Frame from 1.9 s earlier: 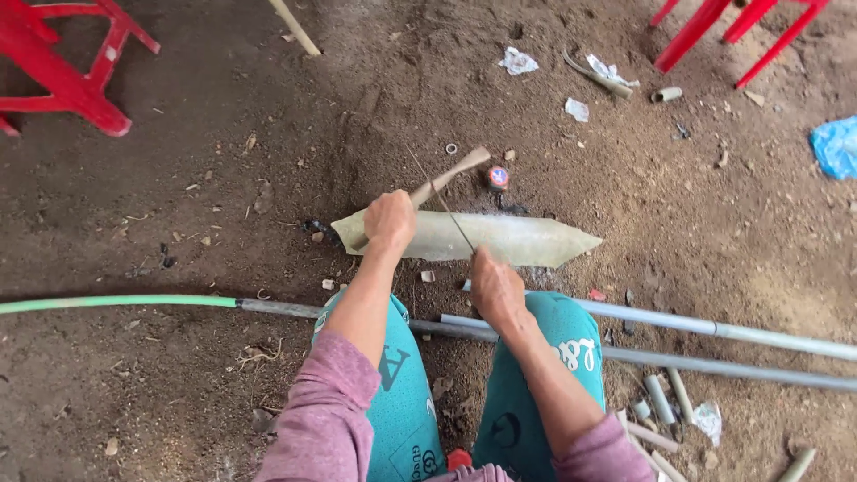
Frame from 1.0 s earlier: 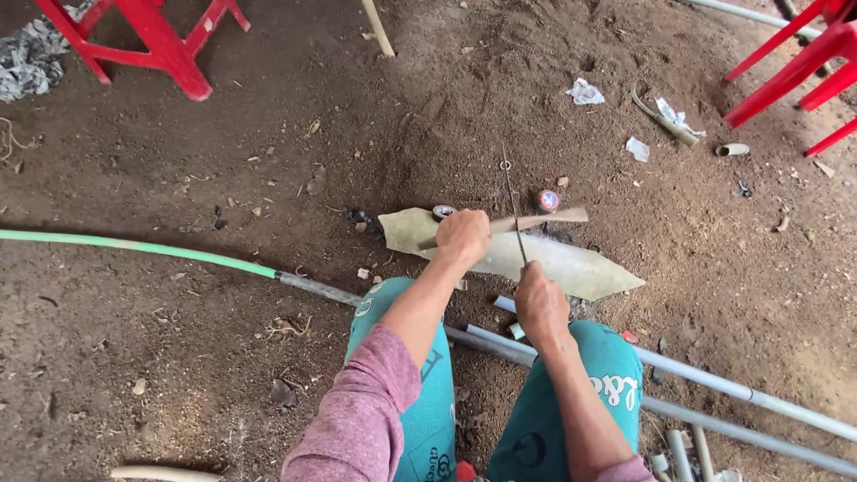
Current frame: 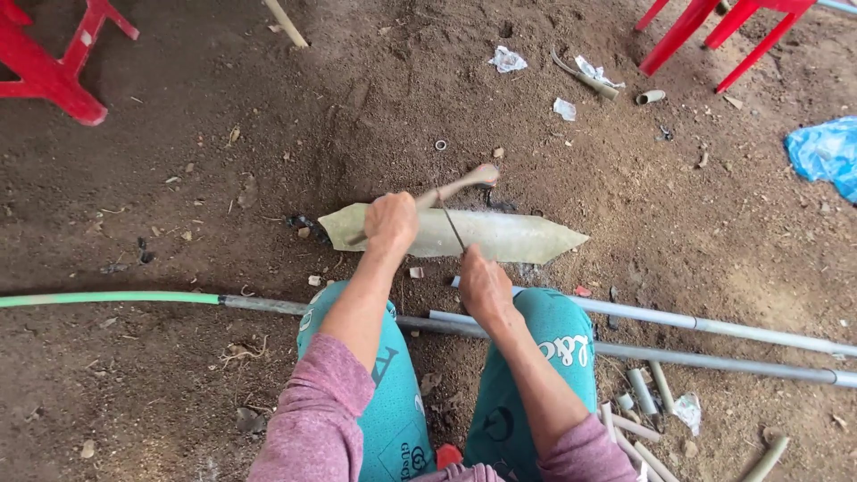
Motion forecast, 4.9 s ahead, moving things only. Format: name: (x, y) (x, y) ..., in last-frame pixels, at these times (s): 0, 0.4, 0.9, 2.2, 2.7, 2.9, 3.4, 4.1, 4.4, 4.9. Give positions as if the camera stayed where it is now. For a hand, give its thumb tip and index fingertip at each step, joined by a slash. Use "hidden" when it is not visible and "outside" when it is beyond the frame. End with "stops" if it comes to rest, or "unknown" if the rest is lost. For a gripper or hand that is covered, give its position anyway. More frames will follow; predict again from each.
short beige hose piece with a flattened end: (424, 201) (437, 210) (440, 208) (442, 213) (443, 213) (421, 202) (432, 208) (428, 206) (431, 207) (409, 197)
thin hacksaw blade: (441, 201) (451, 193) (454, 195) (447, 184) (458, 184) (444, 196) (455, 184) (446, 198) (448, 194) (436, 204)
left hand: (412, 213)/(407, 218) (423, 220)/(416, 225) (421, 215)/(420, 223) (441, 231)/(427, 223) (425, 216)/(424, 220) (401, 208)/(401, 219) (414, 213)/(415, 223) (415, 218)/(412, 221) (416, 219)/(415, 221) (394, 211)/(394, 216)
right hand: (466, 259)/(466, 267) (472, 259)/(471, 263) (467, 251)/(473, 261) (473, 244)/(474, 254) (475, 251)/(476, 261) (470, 261)/(472, 272) (476, 254)/(477, 263) (468, 263)/(473, 270) (467, 254)/(469, 266) (463, 267)/(466, 276)

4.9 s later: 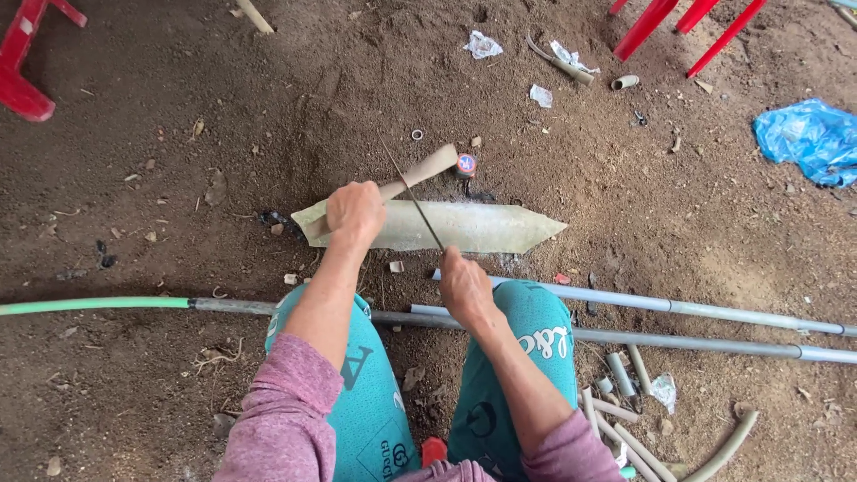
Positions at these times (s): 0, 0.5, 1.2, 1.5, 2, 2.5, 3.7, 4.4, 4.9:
short beige hose piece with a flattened end: (386, 191) (410, 209) (412, 206) (398, 195) (411, 208) (397, 195) (397, 196) (417, 214) (404, 202)
thin hacksaw blade: (414, 198) (423, 185) (424, 182) (418, 194) (423, 186) (418, 195) (417, 198) (429, 188) (422, 199)
left hand: (371, 206)/(371, 211) (395, 220)/(392, 222) (396, 216)/(392, 221) (382, 210)/(380, 214) (395, 220)/(393, 225) (385, 211)/(380, 215) (381, 213)/(377, 216) (398, 226)/(396, 229) (386, 216)/(385, 222)

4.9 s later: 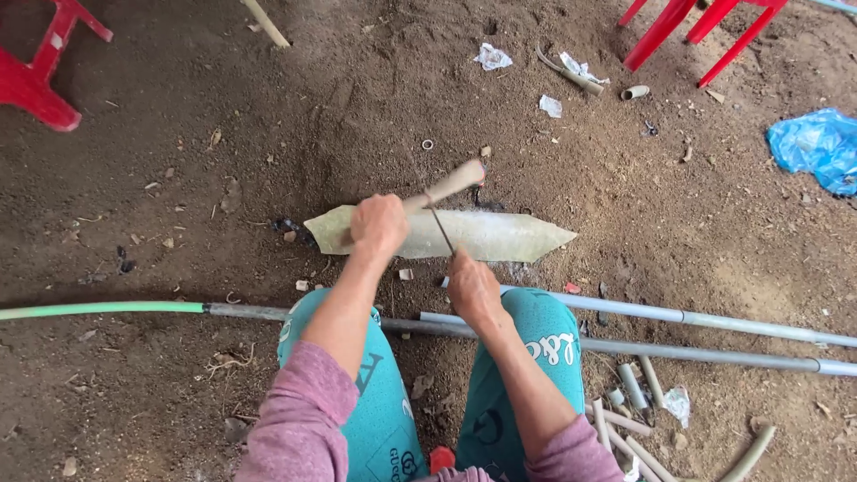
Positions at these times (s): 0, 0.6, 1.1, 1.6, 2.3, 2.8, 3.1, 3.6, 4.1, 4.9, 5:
short beige hose piece with a flattened end: (412, 205) (421, 214) (419, 215) (415, 216) (407, 205) (401, 194) (423, 216) (423, 200) (423, 202) (445, 211) (443, 213)
thin hacksaw blade: (430, 202) (432, 191) (432, 204) (429, 201) (422, 198) (422, 197) (434, 193) (437, 188) (439, 190) (450, 179) (450, 179)
left hand: (395, 218)/(393, 225) (403, 223)/(404, 228) (401, 225)/(399, 232) (397, 228)/(395, 231) (392, 216)/(394, 220) (398, 205)/(390, 210) (404, 224)/(406, 227) (415, 203)/(406, 205) (416, 217)/(404, 215) (430, 226)/(418, 224) (429, 228)/(418, 225)
right hand: (455, 264)/(456, 270) (453, 250)/(453, 263) (450, 260)/(452, 269) (445, 267)/(450, 268) (447, 256)/(453, 268) (451, 255)/(456, 266) (453, 254)/(459, 268) (462, 248)/(466, 261) (468, 251)/(473, 259) (475, 236)/(473, 249) (476, 238)/(474, 249)

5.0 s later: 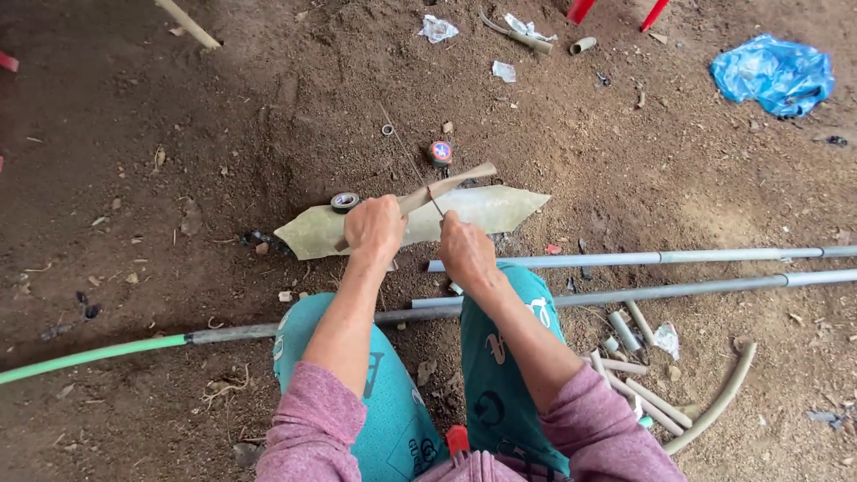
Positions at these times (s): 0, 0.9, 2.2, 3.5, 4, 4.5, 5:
short beige hose piece with a flattened end: (412, 201) (404, 197) (372, 191) (384, 199) (389, 204) stops
thin hacksaw blade: (414, 165) (406, 170) (387, 183) (400, 189) (398, 176) stops
left hand: (401, 218)/(389, 218) (392, 217)/(381, 214) (370, 217)/(352, 216) (373, 219)/(361, 219) (384, 221)/(370, 218) stops
right hand: (450, 222)/(450, 233) (438, 217)/(435, 230) (433, 240)/(428, 248) (436, 235)/(430, 242) (435, 231)/(429, 238) (433, 237)/(428, 247) (434, 248)/(433, 247)

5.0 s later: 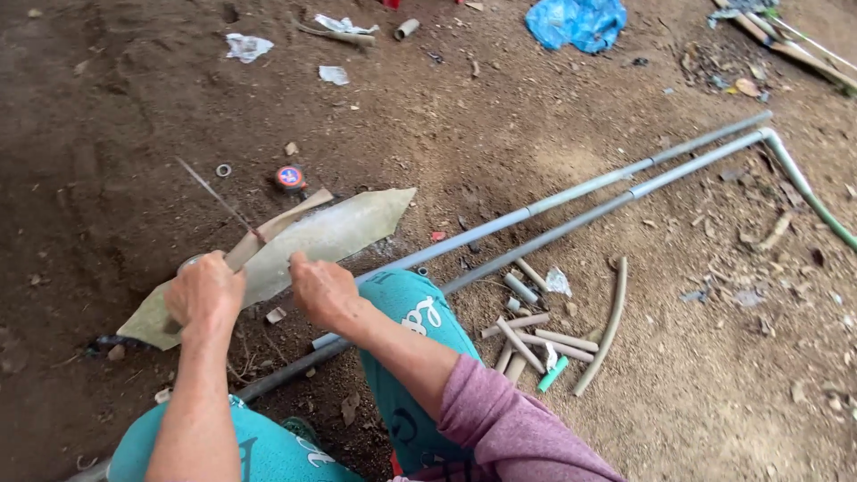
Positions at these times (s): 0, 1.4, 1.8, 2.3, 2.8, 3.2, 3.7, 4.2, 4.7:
short beige hose piece with a flattened end: (245, 249) (229, 246) (225, 246) (200, 239) (239, 247) (214, 240) (238, 243) (248, 242) (272, 245)
thin hacksaw blade: (236, 214) (221, 212) (223, 217) (235, 234) (246, 223) (240, 231) (255, 228) (252, 217) (265, 208)
left hand: (241, 272)/(225, 269) (225, 269)/(211, 269) (221, 272)/(209, 271) (197, 262)/(185, 265) (238, 268)/(221, 269) (215, 261)/(201, 265) (235, 275)/(231, 276) (239, 260)/(230, 262) (256, 267)/(253, 264)
right hand: (303, 278)/(303, 277) (299, 270)/(297, 282) (298, 273)/(296, 282) (307, 279)/(307, 284) (309, 271)/(310, 279) (313, 278)/(313, 287) (315, 270)/(315, 274) (310, 265)/(317, 274) (313, 260)/(323, 270)

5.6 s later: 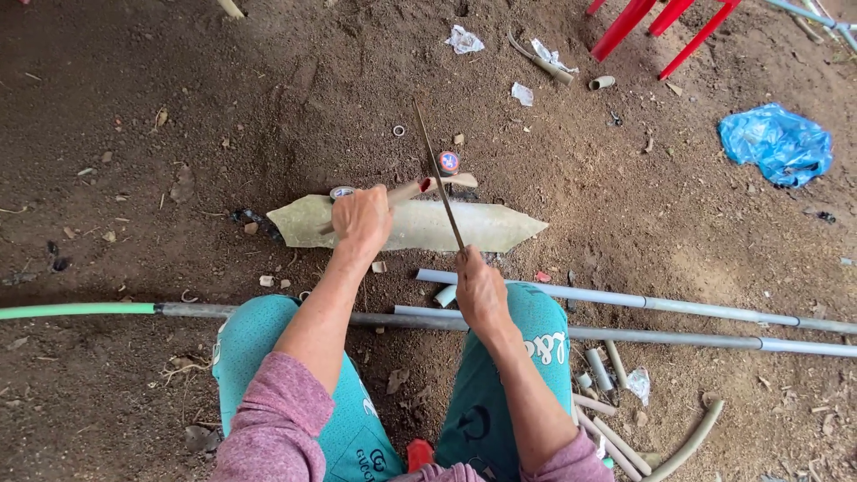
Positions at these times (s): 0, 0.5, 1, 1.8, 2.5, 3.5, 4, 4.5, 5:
short beige hose piece with a flattened end: (399, 194) (402, 189) (417, 207) (415, 211) (408, 216) (400, 224) (388, 203) (387, 223) (390, 216)
thin hacksaw blade: (439, 179) (434, 201) (439, 184) (435, 184) (424, 186) (423, 197) (428, 221) (426, 222) (410, 213)
left hand: (383, 206)/(378, 202) (381, 189)/(381, 193) (395, 205)/(396, 214) (397, 213)/(396, 216) (390, 217)/(387, 219) (381, 219)/(382, 221) (376, 220)/(373, 219) (366, 239)/(364, 236) (370, 222)/(368, 226)
right hand: (457, 256)/(460, 267) (451, 273)/(455, 278) (453, 255)/(454, 264) (455, 245)/(451, 257) (443, 257)/(445, 261) (439, 265)/(441, 269) (442, 276)/(436, 278) (431, 279)/(430, 279) (432, 281)/(430, 278)

